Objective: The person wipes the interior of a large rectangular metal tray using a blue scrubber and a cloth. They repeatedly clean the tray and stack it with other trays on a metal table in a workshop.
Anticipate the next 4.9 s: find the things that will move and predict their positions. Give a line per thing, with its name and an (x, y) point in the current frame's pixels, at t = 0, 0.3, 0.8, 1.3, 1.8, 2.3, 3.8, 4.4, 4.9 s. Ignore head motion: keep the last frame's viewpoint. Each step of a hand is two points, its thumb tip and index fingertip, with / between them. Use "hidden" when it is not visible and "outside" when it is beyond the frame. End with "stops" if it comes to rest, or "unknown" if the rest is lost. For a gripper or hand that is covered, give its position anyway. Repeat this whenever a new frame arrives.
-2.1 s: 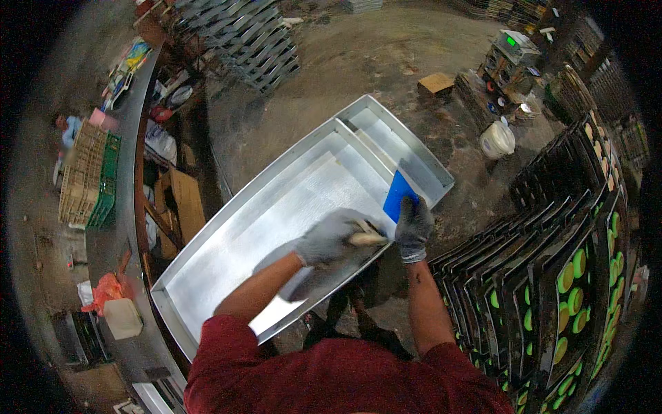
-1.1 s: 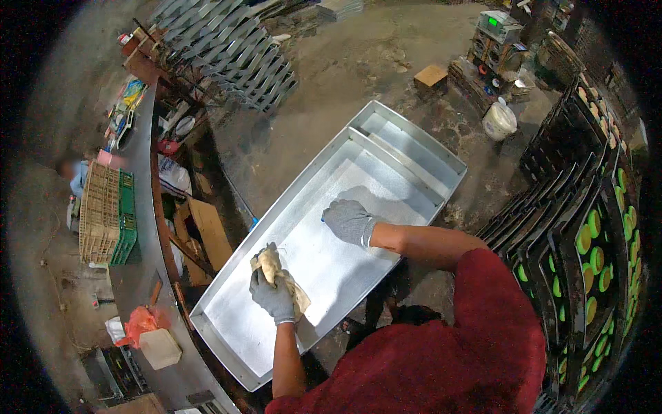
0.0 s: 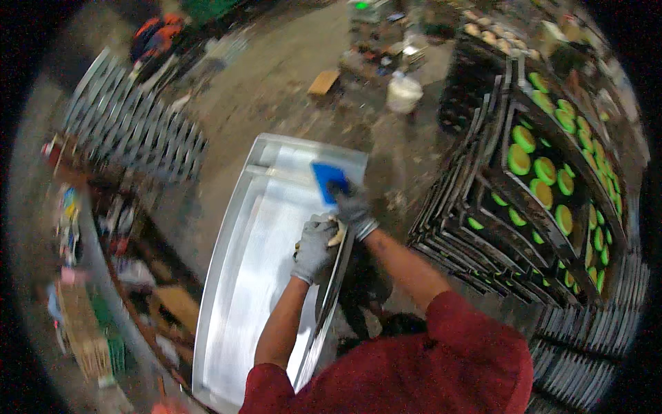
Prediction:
blue plastic scraper: (329, 181) (291, 185) (262, 196) (282, 177) (340, 191) (341, 178) (184, 330) (194, 368) (206, 399)
yellowish-brown cloth: (331, 234) (296, 346) (256, 337) (244, 313) (298, 199) (320, 276) outside (203, 368) (266, 375)
large rectangular metal tray: (271, 279) (257, 288) (257, 288) (257, 288) (272, 265) (267, 286) (186, 345) (156, 354) (174, 378)
left hand: (333, 241)/(333, 233) (304, 352)/(300, 344) (264, 339)/(252, 332) (247, 305)/(233, 304) (307, 191)/(302, 186) (320, 274)/(326, 263) outside outside outside
right hand: (329, 187)/(330, 185) (297, 200)/(301, 201) (265, 187)/(267, 191) (278, 175)/(279, 175) (343, 189)/(341, 188) (338, 172)/(339, 166) (193, 336)/(190, 323) (205, 391)/(202, 385) (193, 387)/(183, 382)

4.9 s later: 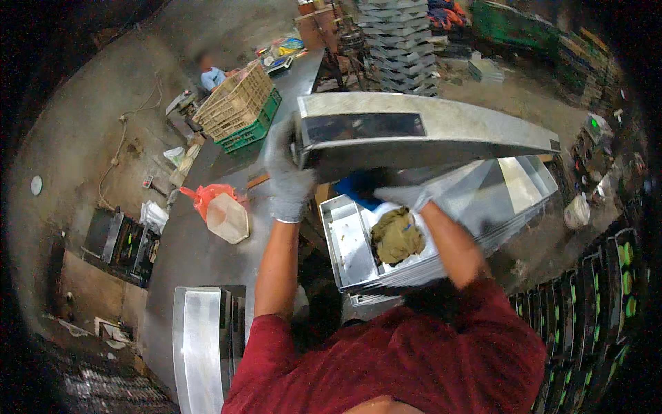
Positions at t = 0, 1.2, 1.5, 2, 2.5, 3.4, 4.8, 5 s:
blue plastic scraper: (360, 188) (366, 243) (426, 197) (309, 323) outside (403, 303) (388, 305) (413, 230)
large rectangular metal tray: (419, 135) (408, 141) (356, 163) (250, 336) (224, 396) (197, 385) (197, 365) (199, 375)
left hand: (326, 147)/(300, 116) (305, 144)/(285, 123) (260, 239)/(251, 229) outside outside (215, 282)/(204, 273) (228, 300)/(225, 300) (238, 299)/(235, 292)
right hand: (373, 170)/(368, 161) (372, 225)/(358, 220) (434, 187)/(428, 185) (306, 317)/(308, 317) (226, 409)/(236, 406) (399, 299)/(400, 294) (391, 297)/(392, 293) (410, 230)/(415, 230)

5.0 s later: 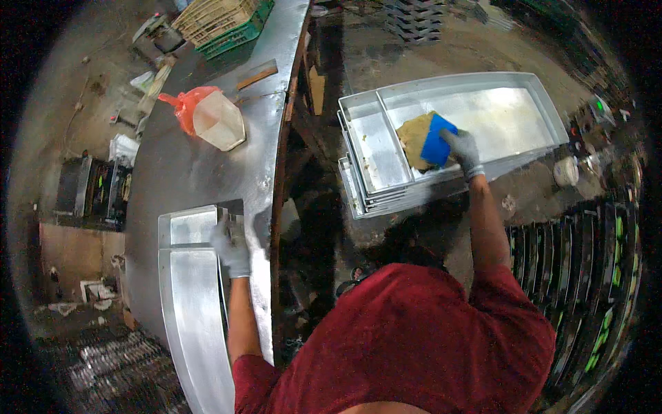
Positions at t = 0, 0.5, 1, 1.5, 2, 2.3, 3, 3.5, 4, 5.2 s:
blue plastic scraper: (438, 140) (425, 108) (380, 118) (401, 140) (381, 134) (363, 142) (442, 147) (548, 125) (529, 101) (396, 115)
yellowish-brown cloth: (417, 140) (430, 82) (217, 137) (209, 127) (201, 115) (218, 180) (247, 168) (371, 179) (381, 180) (361, 121)
left hand: (236, 222)/(232, 215) (338, 175)/(340, 171) (220, 131)/(206, 131) (225, 107)/(223, 109) (184, 117)/(183, 112) (243, 164)/(238, 159) (255, 166)/(246, 170) (366, 160)/(360, 157) (383, 165)/(367, 163) (349, 107)/(346, 108)
right hand: (436, 139)/(438, 141) (421, 105)/(427, 102) (377, 121)/(378, 118) (401, 139)/(405, 139) (383, 135)/(385, 134) (363, 142)/(367, 141) (444, 144)/(442, 147) (545, 126)/(547, 126) (524, 91)/(525, 95) (400, 105)/(394, 110)

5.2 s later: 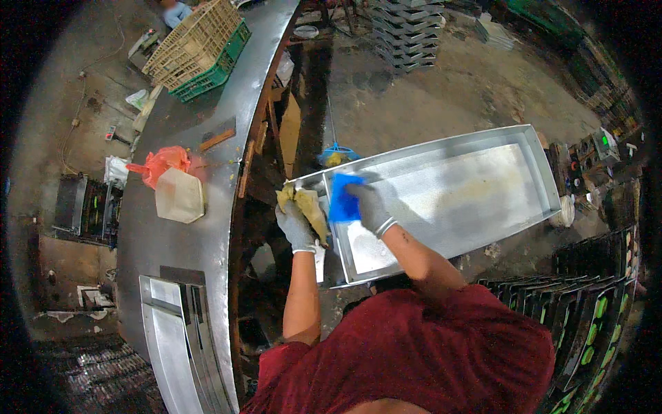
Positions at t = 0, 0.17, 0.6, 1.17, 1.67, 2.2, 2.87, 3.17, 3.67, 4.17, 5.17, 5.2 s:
blue plastic scraper: (345, 198) (359, 176) (366, 170) (350, 168) (405, 228) (356, 251) (486, 213) (526, 198) (549, 196) (553, 206) (441, 237) (431, 242)
yellowish-brown cloth: (305, 209) (311, 228) (309, 253) (296, 266) (284, 268) (295, 239) (321, 187) (361, 207) (450, 174) (516, 173) (400, 238) (402, 232)
large rectangular metal tray: (445, 197) (445, 197) (445, 197) (445, 197) (445, 197) (445, 197) (445, 197) (445, 197) (465, 184) (462, 187) (439, 202) (439, 202)
left hand: (289, 198)/(291, 194) (287, 215)/(288, 210) (284, 249)/(294, 232) (271, 267)/(280, 251) (254, 273)/(269, 252) (262, 245)/(271, 229) (297, 180)/(308, 169) (357, 191)/(343, 181) (461, 168)/(450, 155) (528, 180)/(525, 174) (403, 230)/(408, 225) (404, 222)/(409, 216)
right hand: (351, 186)/(345, 191) (356, 175)/(355, 175) (368, 163)/(362, 160) (361, 174)/(356, 168) (413, 225)/(412, 228) (369, 235)/(371, 230) (377, 249)/(379, 242) (527, 202)/(530, 201) (548, 197)/(550, 198) (553, 206)/(555, 206) (463, 234)/(464, 235) (449, 241)/(450, 242)

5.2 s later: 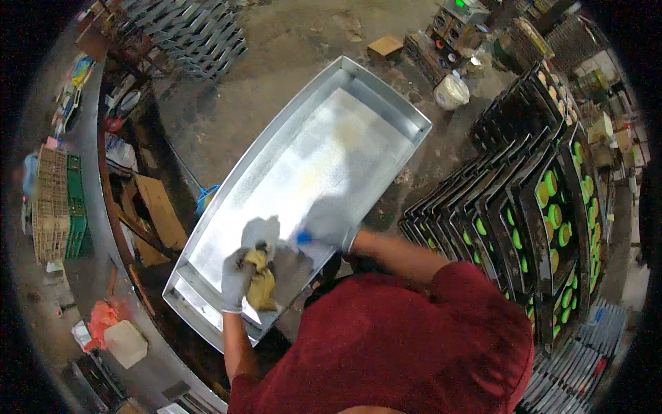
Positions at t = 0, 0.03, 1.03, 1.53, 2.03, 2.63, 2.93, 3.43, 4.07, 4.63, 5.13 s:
blue plastic scraper: (304, 238) (297, 251) (453, 177) (445, 164) (447, 160) (314, 81) (324, 96) (209, 250) (294, 176) (279, 220) (193, 267)
yellowish-brown cloth: (260, 277) (258, 270) (376, 141) (372, 114) (294, 46) (253, 232) (247, 235) (222, 320) (234, 324) stops
large rectangular metal tray: (305, 186) (305, 186) (305, 186) (305, 186) (305, 186) (305, 186) (305, 186) (305, 186) (306, 178) (282, 184) (254, 154)
left hand: (256, 269)/(260, 260) (253, 262)/(255, 252) (402, 151)/(410, 138) (398, 113)/(403, 109) (287, 46)/(277, 38) (250, 231)/(238, 228) (232, 233)/(227, 230) (220, 319)/(208, 313) (210, 271)/(201, 254) (195, 278)/(202, 265) (151, 281)/(137, 257)
right hand: (325, 219)/(328, 217) (315, 237)/(317, 235) (454, 172)/(457, 171) (445, 162)/(445, 162) (446, 160)/(446, 157) (324, 72)/(322, 72) (326, 82)/(330, 85) (199, 241)/(203, 237) (289, 171)/(291, 171) (284, 217)/(285, 213) (214, 259)/(212, 248)

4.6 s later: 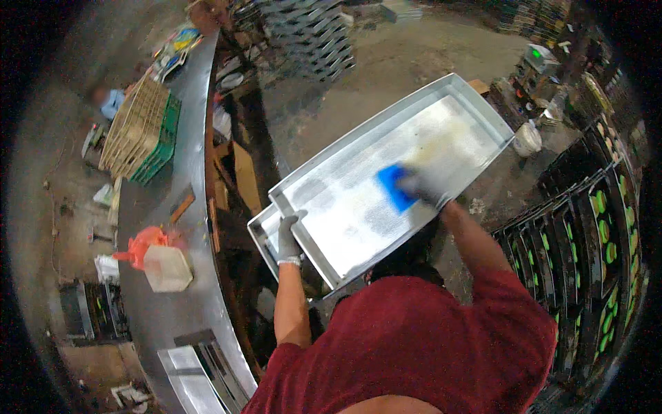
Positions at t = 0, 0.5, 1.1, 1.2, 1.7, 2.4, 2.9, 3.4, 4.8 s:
blue plastic scraper: (396, 187) (308, 195) (310, 212) (309, 210) (416, 156) (312, 193) (390, 165) (334, 190) (294, 144)
large rectangular metal tray: (388, 176) (384, 132) (374, 125) (370, 125) (376, 115) (401, 108) (385, 106) (403, 106) (386, 123)
left hand: (293, 216)/(302, 209) (277, 173)/(267, 153) (264, 154)/(255, 140) (263, 158)/(251, 141) (275, 181)/(240, 146) (321, 160)/(276, 129) (290, 157)/(247, 123) (314, 154)/(272, 132) (306, 140)/(289, 132)
right hand: (402, 185)/(402, 184) (335, 193)/(334, 185) (324, 219)/(320, 213) (320, 216)/(316, 210) (400, 145)/(399, 147) (301, 175)/(297, 161) (384, 154)/(383, 158) (332, 190)/(320, 182) (297, 121)/(300, 116)

